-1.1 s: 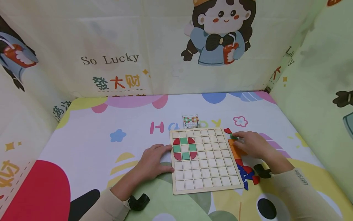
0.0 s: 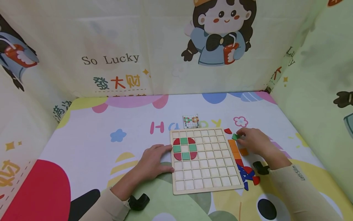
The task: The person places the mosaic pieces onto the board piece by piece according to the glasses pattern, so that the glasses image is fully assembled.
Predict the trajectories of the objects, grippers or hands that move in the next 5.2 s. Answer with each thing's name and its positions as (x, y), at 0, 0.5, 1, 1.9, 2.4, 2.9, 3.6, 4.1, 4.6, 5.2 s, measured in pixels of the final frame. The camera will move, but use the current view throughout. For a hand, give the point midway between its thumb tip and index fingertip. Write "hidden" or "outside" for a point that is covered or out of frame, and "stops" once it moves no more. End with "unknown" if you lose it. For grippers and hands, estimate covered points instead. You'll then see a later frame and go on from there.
green square tile: (236, 137) (230, 136) (217, 140) (203, 147) stops
right hand: (237, 139) (233, 138) (220, 141) (205, 147) (203, 148) (202, 148) (212, 138) (224, 133) (227, 131) (229, 131)

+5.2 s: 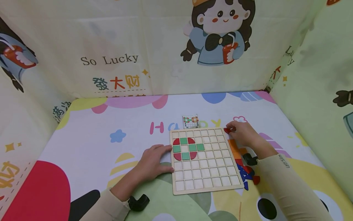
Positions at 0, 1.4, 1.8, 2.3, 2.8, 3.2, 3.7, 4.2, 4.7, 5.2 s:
red quarter-circle tile: (227, 130) (228, 131) (227, 130) (220, 132) (211, 137) (208, 139) stops
right hand: (229, 131) (230, 132) (229, 131) (221, 133) (212, 138) (208, 141) (207, 141) (211, 138) (223, 137) (231, 141)

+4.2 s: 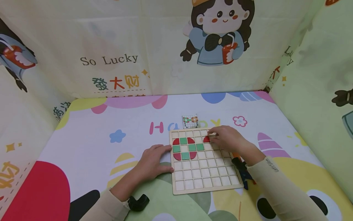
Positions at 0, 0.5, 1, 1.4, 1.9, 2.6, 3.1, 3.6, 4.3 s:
right hand: (210, 138) (222, 137) (231, 141) (233, 141) (232, 140) (233, 141) (241, 149) (243, 151) (240, 149)

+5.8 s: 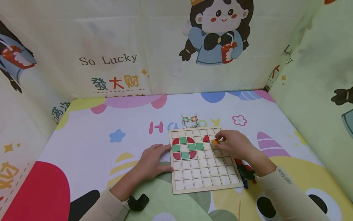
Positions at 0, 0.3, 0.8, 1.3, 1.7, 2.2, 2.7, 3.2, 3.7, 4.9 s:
orange square tile: (215, 142) (210, 143) (208, 144) stops
right hand: (216, 144) (211, 145) (209, 147) (208, 148) (208, 148) (211, 144) (228, 144) (232, 148) (233, 148) (232, 143)

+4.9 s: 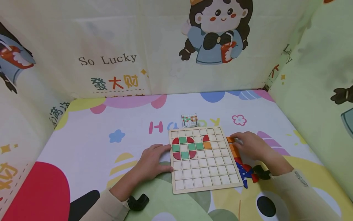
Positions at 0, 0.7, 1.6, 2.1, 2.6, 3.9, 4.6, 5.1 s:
orange square tile: (231, 140) (230, 139) (230, 138) (222, 137) (215, 138) stops
right hand: (232, 143) (232, 141) (231, 139) (224, 139) (216, 139) (212, 140) (228, 139) (234, 150)

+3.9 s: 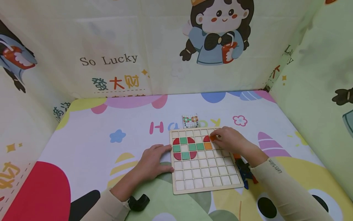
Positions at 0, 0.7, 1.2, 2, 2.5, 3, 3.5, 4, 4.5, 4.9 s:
red quarter-circle tile: (239, 161) (239, 161) (239, 161) (238, 158) (240, 153) (242, 150) (243, 148) stops
orange square tile: (234, 148) (234, 148) (234, 148) (233, 145) (231, 140) stops
orange square tile: (236, 155) (236, 155) (236, 155) (236, 152) (236, 146) stops
right hand: (212, 141) (229, 139) (235, 151) (238, 155) (243, 153) (243, 153) (239, 151) (244, 149) stops

